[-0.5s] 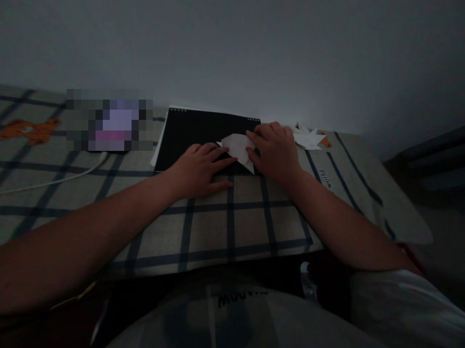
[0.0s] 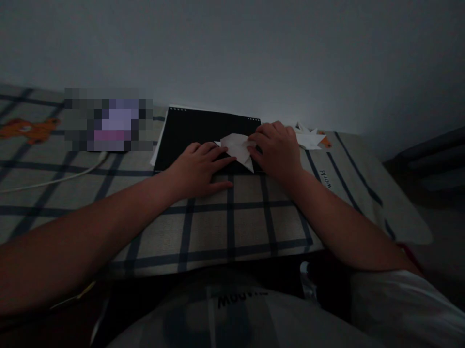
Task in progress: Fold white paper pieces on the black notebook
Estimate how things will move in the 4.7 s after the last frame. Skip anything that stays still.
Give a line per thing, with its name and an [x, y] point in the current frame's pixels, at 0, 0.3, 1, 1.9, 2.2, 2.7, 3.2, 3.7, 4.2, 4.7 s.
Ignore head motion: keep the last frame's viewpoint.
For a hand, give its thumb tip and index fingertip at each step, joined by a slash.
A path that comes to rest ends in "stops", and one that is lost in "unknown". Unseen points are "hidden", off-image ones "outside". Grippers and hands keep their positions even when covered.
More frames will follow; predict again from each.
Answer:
right hand: [251, 146]/[244, 140] [248, 149]/[243, 151] [246, 154]/[243, 156] [242, 160]/[244, 164] [242, 162]/[242, 166] [244, 165]/[242, 169] [241, 167]/[242, 170] [244, 166]/[241, 170] [245, 167]/[244, 173] [248, 169]/[245, 175]

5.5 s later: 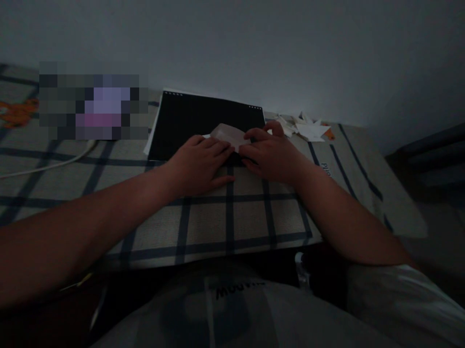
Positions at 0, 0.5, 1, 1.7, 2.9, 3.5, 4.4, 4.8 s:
right hand: [245, 159]/[239, 157] [247, 160]/[242, 160] [246, 163]/[242, 165] [237, 163]/[230, 161] [239, 156]/[231, 152] [249, 132]/[240, 129] [237, 153]/[227, 146] [240, 144]/[228, 143]

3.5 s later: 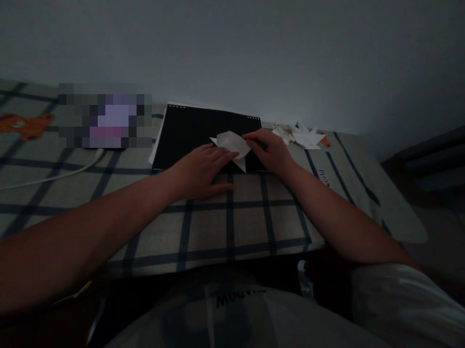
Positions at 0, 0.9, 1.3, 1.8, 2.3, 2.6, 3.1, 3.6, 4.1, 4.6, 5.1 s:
left hand: [233, 183]/[237, 153] [228, 183]/[236, 163] [234, 185]/[239, 161] [241, 184]/[241, 159] [240, 189]/[242, 163] [237, 193]/[238, 168] [228, 186]/[232, 170] [223, 190]/[231, 177] [222, 185]/[232, 165] stops
right hand: [248, 141]/[240, 138] [237, 160]/[228, 154] [239, 152]/[228, 151] [239, 155]/[229, 150] [238, 156]/[229, 152] [238, 158]/[229, 155] [236, 161]/[230, 158] [231, 157]/[232, 158] [236, 155]/[229, 154] [236, 158]/[228, 156] [234, 159]/[226, 157]

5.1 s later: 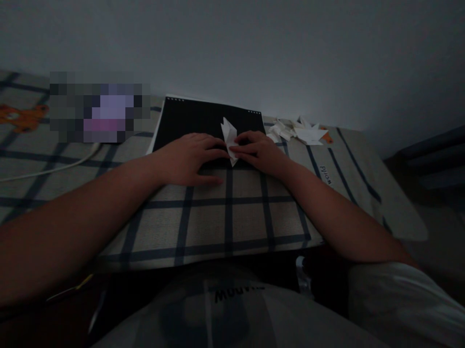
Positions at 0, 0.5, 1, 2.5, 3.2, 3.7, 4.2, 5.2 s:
white folded origami paper: [230, 140] [230, 139] [231, 139] [228, 148] [226, 146] [222, 143] stops
left hand: [221, 181]/[230, 159] [222, 181]/[232, 163] [221, 187]/[234, 169] [225, 177]/[227, 162] [222, 161]/[222, 151] [225, 173]/[225, 148] [226, 178]/[223, 147] [227, 174]/[227, 147]

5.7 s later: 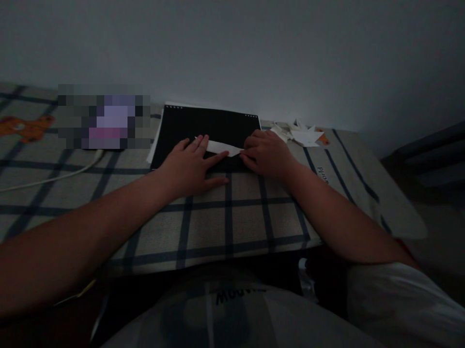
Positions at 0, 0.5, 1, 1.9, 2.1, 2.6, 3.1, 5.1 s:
white folded origami paper: [222, 148] [221, 148] [225, 152] [223, 146] [224, 152] [221, 155] [225, 155] [226, 157]
left hand: [226, 178]/[226, 152] [220, 166]/[207, 143] [216, 151]/[213, 149] [207, 147]/[209, 146] [210, 149]/[217, 144] [210, 155]/[223, 140] [211, 147]/[221, 145] unknown
right hand: [240, 155]/[241, 159] [235, 154]/[236, 152] [236, 148]/[237, 154] [237, 155]/[227, 146] [241, 152]/[228, 152] [234, 165]/[217, 164] [234, 158]/[225, 141] [236, 159]/[235, 162]

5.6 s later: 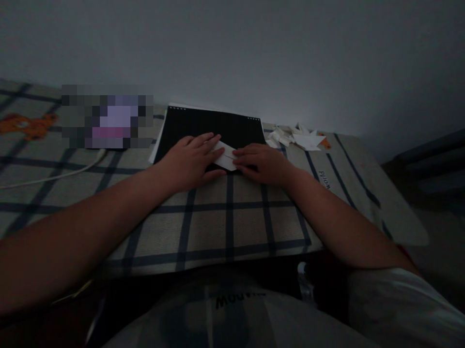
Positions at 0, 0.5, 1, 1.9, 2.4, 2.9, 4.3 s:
left hand: [221, 168]/[224, 151] [225, 178]/[230, 161] [226, 182]/[234, 170] [226, 177]/[228, 161] [228, 180]/[230, 161] [229, 178]/[231, 156] [226, 181]/[231, 159]
right hand: [237, 167]/[231, 167] [239, 158]/[227, 149] [241, 157]/[232, 137] [244, 163]/[239, 165] [245, 168]/[236, 170] [233, 162]/[228, 165] [241, 159]/[230, 153]

